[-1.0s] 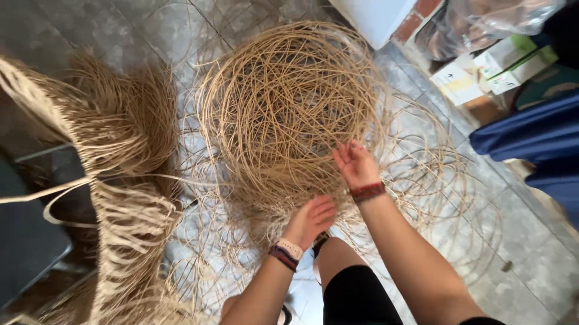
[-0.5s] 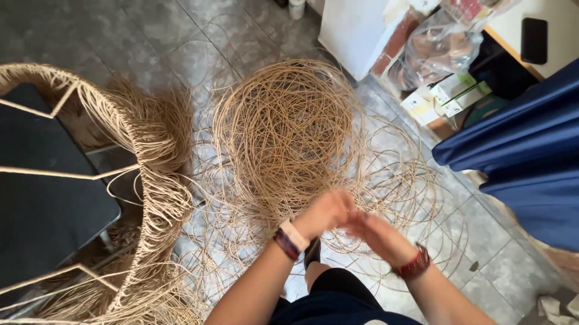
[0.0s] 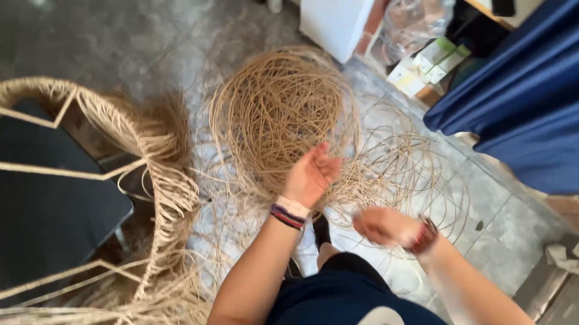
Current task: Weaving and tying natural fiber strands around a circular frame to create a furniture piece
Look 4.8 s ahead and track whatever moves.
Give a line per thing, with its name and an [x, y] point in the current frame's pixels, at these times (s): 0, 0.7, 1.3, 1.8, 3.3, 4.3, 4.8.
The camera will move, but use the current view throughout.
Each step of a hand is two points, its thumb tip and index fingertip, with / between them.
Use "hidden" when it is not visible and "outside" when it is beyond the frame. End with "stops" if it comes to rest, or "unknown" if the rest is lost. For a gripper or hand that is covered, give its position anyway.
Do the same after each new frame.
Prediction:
small bunch of tan fiber strands: [340, 191] [357, 242] [430, 241] [426, 238] [421, 224] [420, 246] [448, 262]
left hand: [309, 148]/[323, 142] [333, 198]/[345, 196] [432, 220]/[444, 221] [422, 271]/[424, 273] [407, 215]/[413, 215] [411, 236]/[424, 236] [423, 276]/[415, 271]
right hand: [356, 222]/[357, 226] [378, 265]/[377, 278] [426, 252]/[431, 265] [417, 203]/[401, 201] [439, 239]/[424, 247] [452, 260]/[441, 266] [476, 261]/[469, 264]

